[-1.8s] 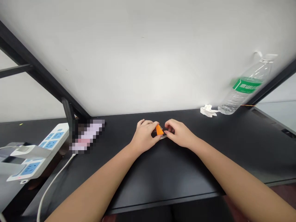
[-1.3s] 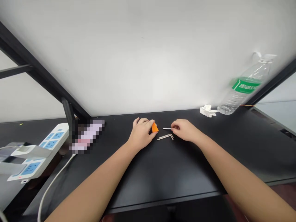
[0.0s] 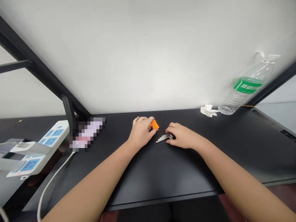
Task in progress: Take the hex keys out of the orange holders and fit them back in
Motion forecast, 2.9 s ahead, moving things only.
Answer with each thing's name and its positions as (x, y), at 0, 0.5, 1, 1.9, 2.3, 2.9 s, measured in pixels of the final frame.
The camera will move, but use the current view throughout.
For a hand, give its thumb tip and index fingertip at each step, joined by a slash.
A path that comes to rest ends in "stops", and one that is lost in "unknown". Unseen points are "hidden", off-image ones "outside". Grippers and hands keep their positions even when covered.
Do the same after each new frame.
orange hex key holder: (154, 125) (160, 128) (158, 129) (156, 126) (157, 127) (159, 130)
small silver hex key: hidden (165, 126) (164, 125) (171, 129) (165, 135) hidden
left hand: (156, 128)/(156, 121) (161, 132)/(161, 123) (160, 134)/(161, 125) (156, 130)/(157, 123) (157, 131)/(159, 123) (159, 134)/(162, 125)
right hand: (169, 139)/(167, 136) (167, 128)/(166, 126) (168, 128)/(166, 127) (179, 131)/(180, 133) (168, 140)/(169, 138) (169, 125)/(166, 127)

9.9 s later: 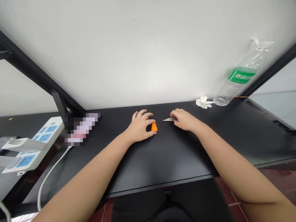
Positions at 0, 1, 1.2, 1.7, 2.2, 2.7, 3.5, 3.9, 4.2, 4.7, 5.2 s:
orange hex key holder: (154, 127) (154, 128) (154, 130) (152, 121) (154, 122) (153, 119) (157, 121) (154, 122) (155, 123) (152, 121) (155, 124)
largest silver hex key: (168, 120) (170, 119) (167, 125) (161, 122) (160, 125) (157, 123) (155, 126) (159, 126) (161, 126) (159, 125) (159, 127)
large silver hex key: hidden hidden hidden hidden hidden hidden hidden hidden (171, 118) (161, 122) (160, 125)
left hand: (156, 133)/(156, 122) (157, 133)/(156, 126) (156, 133)/(154, 126) (153, 123)/(155, 122) (155, 122)/(155, 114) (157, 119)/(153, 115) (159, 128)/(159, 114) (156, 126)/(157, 117) (161, 127)/(155, 118) (158, 126)/(153, 117) (160, 128)/(155, 119)
right hand: (177, 120)/(172, 119) (176, 121)/(175, 123) (174, 125)/(173, 126) (168, 121)/(168, 124) (166, 124)/(166, 127) (161, 125)/(161, 127) (157, 121)/(162, 124) (162, 122)/(162, 123) (177, 119)/(176, 121) (169, 121)/(168, 123) (165, 124)/(162, 127)

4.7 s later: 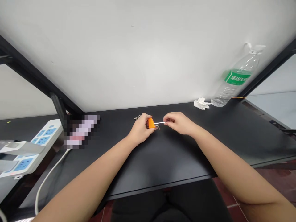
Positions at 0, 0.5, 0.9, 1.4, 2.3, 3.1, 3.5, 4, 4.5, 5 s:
orange hex key holder: (151, 123) (153, 126) (152, 126) (151, 124) (155, 129) (152, 127) (152, 127) (153, 128) (154, 128) (152, 126)
medium silver hex key: hidden hidden (169, 120) (171, 120) (159, 128) (156, 127) (156, 126) hidden hidden hidden
medium-small silver hex key: hidden hidden hidden hidden hidden (172, 119) (164, 122) (159, 124) (158, 126) (157, 127)
left hand: (157, 128)/(151, 119) (158, 130)/(153, 121) (155, 129)/(152, 121) (154, 129)/(152, 120) (157, 131)/(155, 126) (155, 131)/(153, 123) (154, 131)/(153, 122) (155, 131)/(153, 122) (156, 132)/(154, 127) (156, 132)/(153, 124)
right hand: (167, 123)/(166, 125) (163, 126)/(160, 129) (169, 121)/(168, 121) (176, 121)/(175, 122) (160, 126)/(159, 128) (177, 119)/(176, 120) (171, 126)/(170, 127) (165, 123)/(163, 126) (161, 128)/(158, 127) (160, 129)/(160, 133)

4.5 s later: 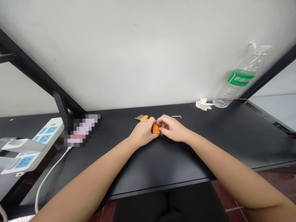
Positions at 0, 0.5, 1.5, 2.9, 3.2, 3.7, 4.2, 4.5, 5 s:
small silver hex key: hidden hidden (166, 124) (160, 125) (160, 128) hidden hidden hidden hidden
thin silver hex key: hidden hidden hidden hidden hidden hidden (171, 120) (161, 124) (160, 125)
right hand: (162, 129)/(159, 127) (162, 129)/(161, 133) (173, 127)/(172, 128) (163, 126)/(159, 127) (163, 128)/(160, 129) (177, 117)/(175, 116) (177, 123)/(177, 125) (169, 126)/(168, 128) (167, 125)/(165, 128)

